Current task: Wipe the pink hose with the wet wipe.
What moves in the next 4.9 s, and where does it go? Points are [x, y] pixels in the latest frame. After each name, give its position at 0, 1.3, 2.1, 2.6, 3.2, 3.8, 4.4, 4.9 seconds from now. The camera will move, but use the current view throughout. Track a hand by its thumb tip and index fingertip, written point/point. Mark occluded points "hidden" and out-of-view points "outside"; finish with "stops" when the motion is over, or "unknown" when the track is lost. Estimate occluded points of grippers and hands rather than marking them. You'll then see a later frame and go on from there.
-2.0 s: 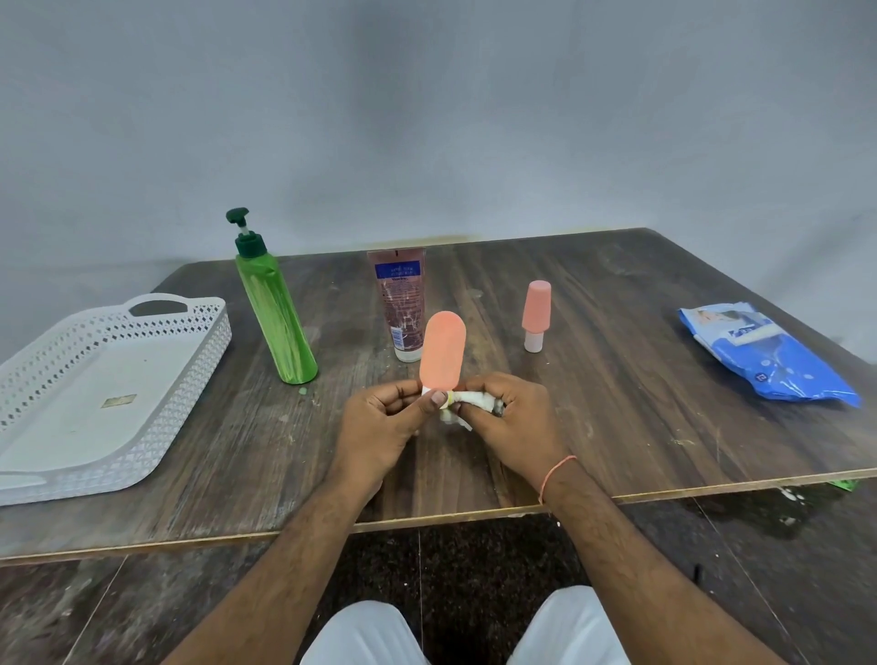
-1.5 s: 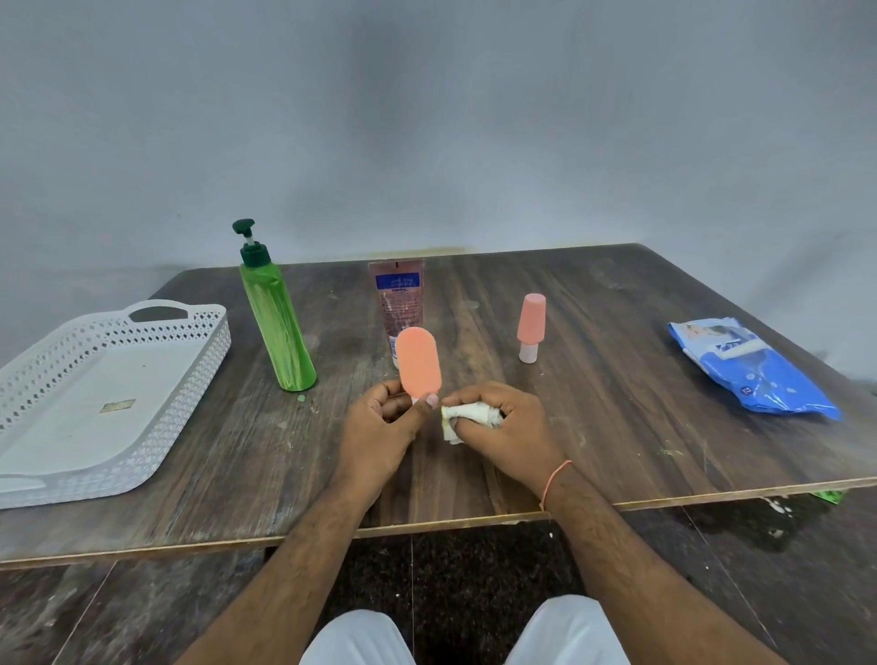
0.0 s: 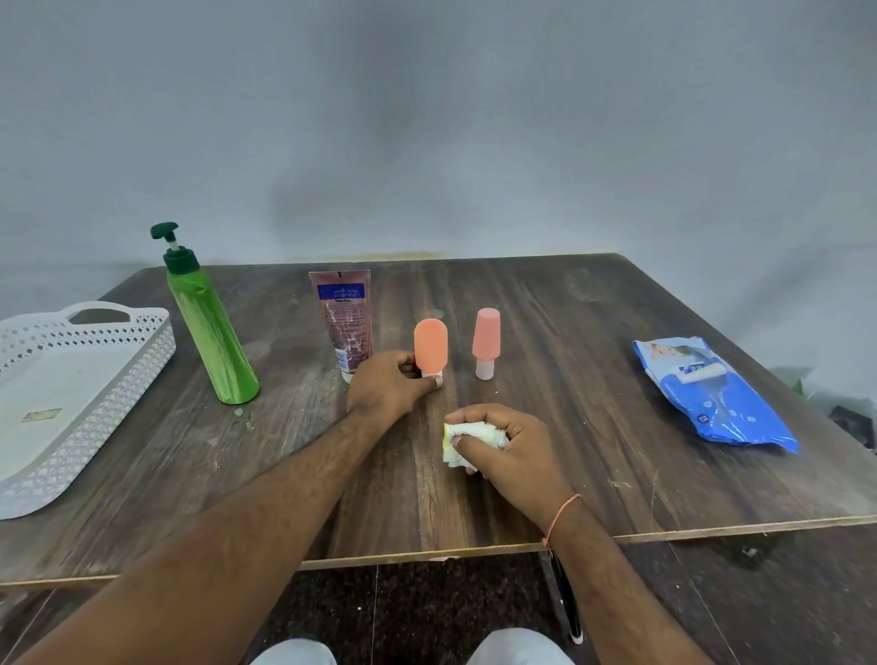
large pink lotion tube: [347, 324] [354, 325] [343, 370] [354, 370] [356, 372] [355, 370] [365, 371] [371, 369]
crumpled white wet wipe: [473, 440] [473, 440] [438, 441] [409, 426] [411, 427] [401, 435] [398, 439] [390, 450]
left hand: [443, 380]/[423, 360] [384, 381]/[356, 351] [372, 445]/[361, 402] [371, 448]/[367, 404] stops
right hand: [460, 437]/[451, 420] [461, 438]/[450, 424] [423, 445]/[421, 429] [391, 428]/[389, 413] [397, 429]/[391, 412] [386, 438]/[385, 420] [380, 440]/[383, 417] [372, 444]/[378, 428]

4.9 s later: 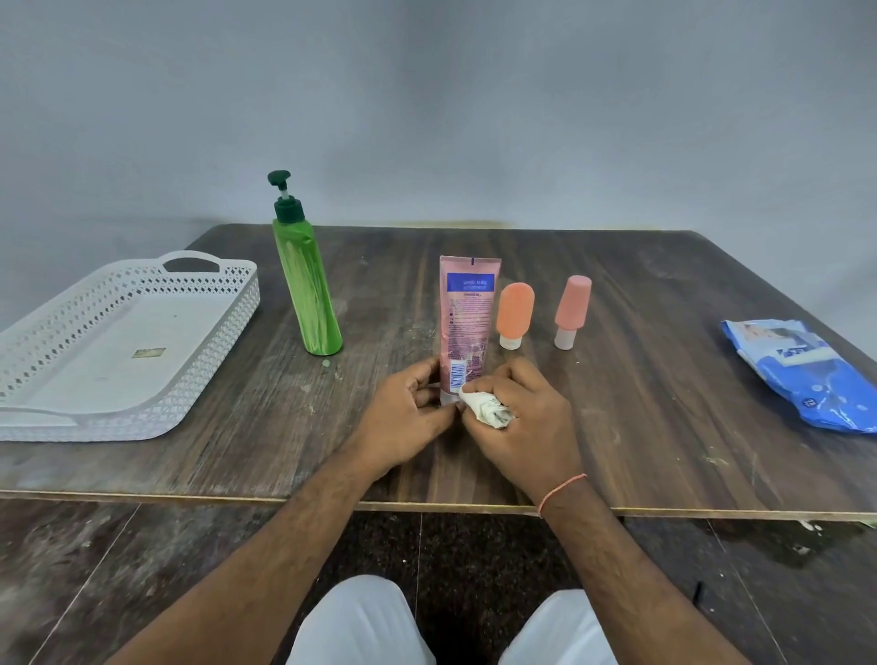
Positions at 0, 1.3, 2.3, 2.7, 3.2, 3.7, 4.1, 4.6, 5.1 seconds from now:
crumpled white wet wipe: [485, 407] [478, 406] [496, 394] [500, 394] [504, 388] [492, 398] [492, 393] [506, 388] [516, 380]
right hand: [468, 400]/[474, 385] [470, 398]/[473, 383] [484, 392]/[486, 371] [484, 392]/[488, 371] [488, 386]/[492, 365] [472, 396]/[479, 376] [475, 390]/[481, 367] [488, 380]/[496, 365] [498, 370]/[509, 358]

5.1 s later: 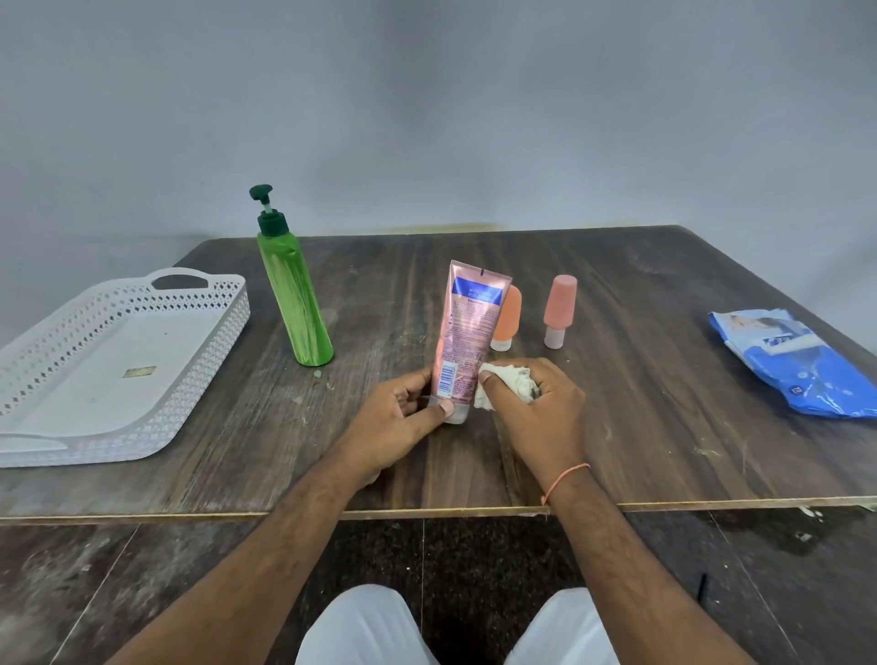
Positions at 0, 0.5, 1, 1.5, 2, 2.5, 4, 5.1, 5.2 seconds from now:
crumpled white wet wipe: [506, 381] [506, 379] [512, 380] [498, 388] [508, 382] [496, 386] [501, 385] [503, 384] [491, 396]
left hand: [448, 406]/[455, 376] [451, 407]/[456, 377] [453, 409]/[460, 374] [457, 413]/[457, 365] [458, 414]/[456, 361] [458, 415]/[460, 360] [450, 406]/[451, 362] [438, 389]/[450, 376] [434, 390]/[448, 377]
right hand: [488, 372]/[498, 360] [485, 372]/[493, 358] [491, 374]/[499, 359] [479, 383]/[483, 365] [489, 377]/[494, 362] [480, 384]/[487, 366] [481, 383]/[487, 364] [483, 380]/[489, 359] [471, 393]/[474, 373]

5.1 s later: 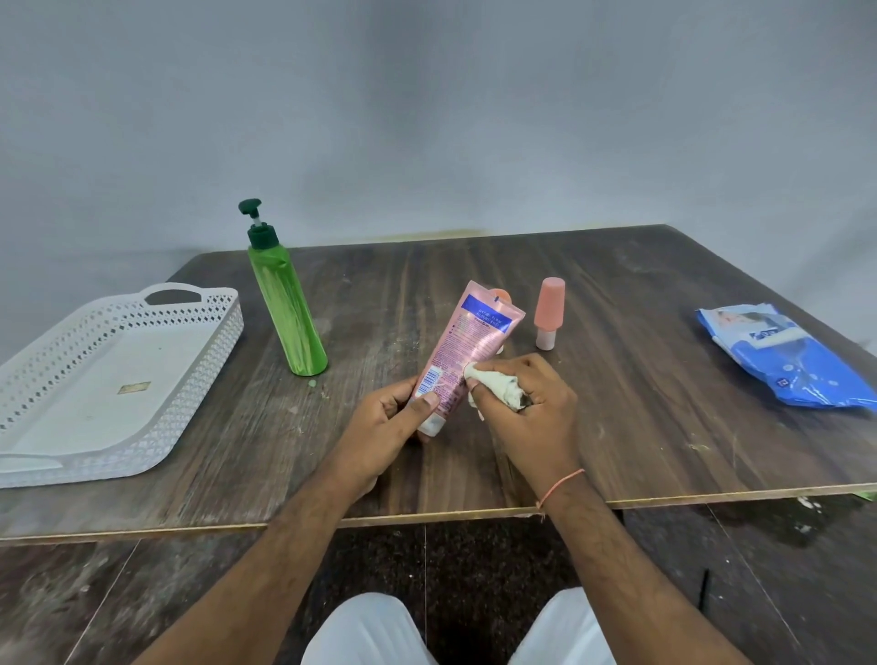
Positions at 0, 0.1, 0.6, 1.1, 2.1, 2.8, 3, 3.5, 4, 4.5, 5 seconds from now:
large pink lotion tube: [465, 355] [464, 355] [465, 359] [470, 363] [469, 376] [470, 381] [468, 376] [470, 381] [466, 371] [461, 361] [462, 357]
crumpled white wet wipe: [495, 387] [483, 399] [487, 395] [481, 403] [496, 386] [531, 366] [506, 380] [532, 364] [524, 367] [515, 371] [485, 395]
left hand: [431, 394]/[443, 380] [427, 395]/[441, 382] [436, 397]/[444, 377] [444, 401]/[447, 382] [448, 411]/[451, 383] [448, 415]/[451, 380] [447, 412]/[447, 378] [449, 416]/[450, 382] [443, 409]/[445, 375] [436, 399]/[438, 367] [434, 398]/[440, 374]
right hand: [475, 383]/[480, 363] [464, 397]/[465, 377] [468, 393]/[472, 374] [460, 400]/[464, 380] [479, 382]/[484, 366] [513, 360]/[523, 342] [485, 377]/[492, 355] [513, 356]/[523, 341] [505, 360]/[515, 344] [496, 366]/[503, 349] [467, 390]/[470, 371]

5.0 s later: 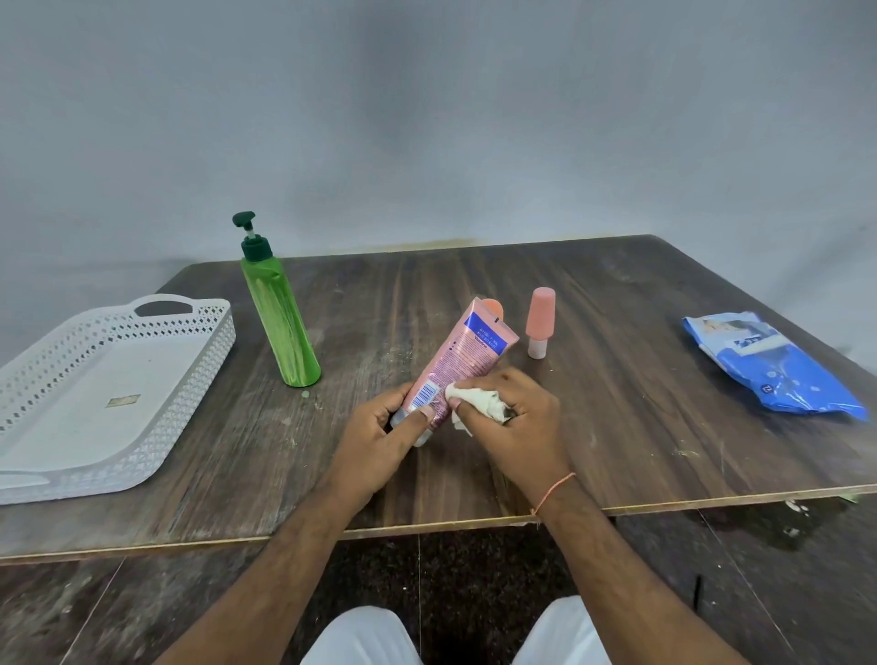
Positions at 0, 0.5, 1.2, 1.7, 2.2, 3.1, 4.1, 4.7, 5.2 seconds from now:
large pink lotion tube: [455, 367] [456, 372] [456, 373] [461, 376] [467, 395] [458, 385] [446, 352] [452, 352] [439, 339]
crumpled white wet wipe: [478, 404] [494, 394] [499, 386] [505, 383] [533, 370] [496, 387] [462, 420] [459, 414] [466, 406]
left hand: [428, 408]/[433, 384] [434, 412]/[432, 381] [430, 410]/[432, 383] [434, 415]/[437, 389] [452, 436]/[450, 397] [443, 424]/[438, 394] [437, 401]/[414, 376] [394, 376]/[420, 411] [425, 392]/[431, 385]
right hand: [460, 400]/[463, 381] [477, 387]/[481, 377] [479, 384]/[482, 366] [487, 378]/[490, 363] [511, 362]/[522, 344] [476, 386]/[479, 366] [441, 418]/[439, 392] [446, 419]/[442, 399] [454, 407]/[449, 386]

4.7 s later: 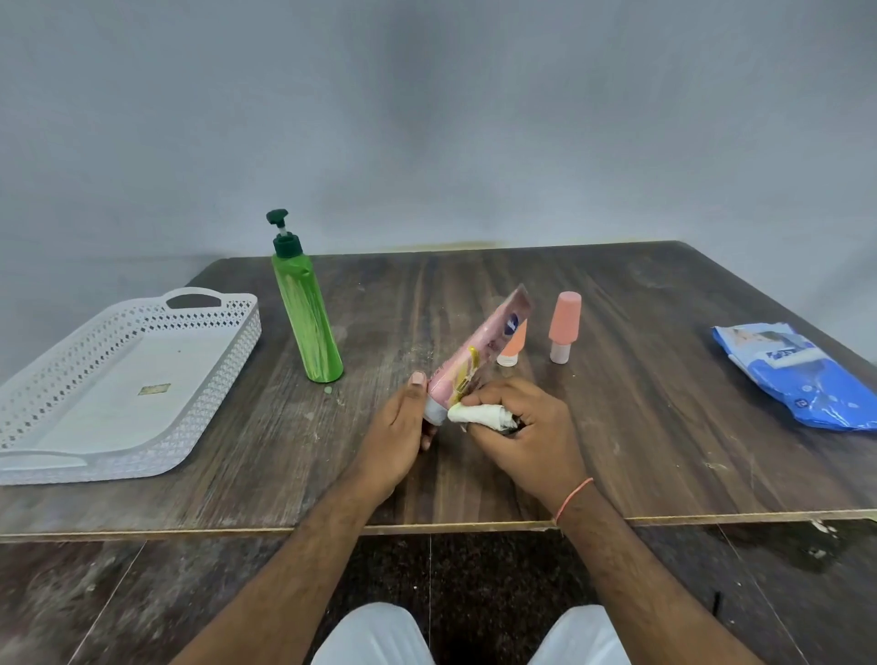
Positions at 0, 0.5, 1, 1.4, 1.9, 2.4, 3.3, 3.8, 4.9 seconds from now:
large pink lotion tube: [476, 354] [464, 340] [460, 332] [439, 336] [452, 344] [445, 345] [454, 343] [460, 351] [462, 354]
crumpled white wet wipe: [482, 415] [489, 407] [472, 399] [481, 395] [499, 392] [495, 395] [480, 410] [467, 421] [485, 398]
left hand: [417, 375]/[442, 411] [449, 393]/[453, 385] [435, 391]/[447, 369] [438, 399]/[448, 383] [447, 413]/[454, 384] [449, 412]/[448, 385] [457, 426]/[455, 383] [457, 433]/[452, 388] [463, 431]/[461, 368]
right hand: [469, 420]/[466, 400] [477, 409]/[473, 387] [455, 405]/[453, 383] [462, 402]/[467, 378] [478, 392]/[486, 375] [477, 394]/[479, 377] [463, 414]/[469, 399] [452, 414]/[459, 402] [472, 396]/[481, 379]

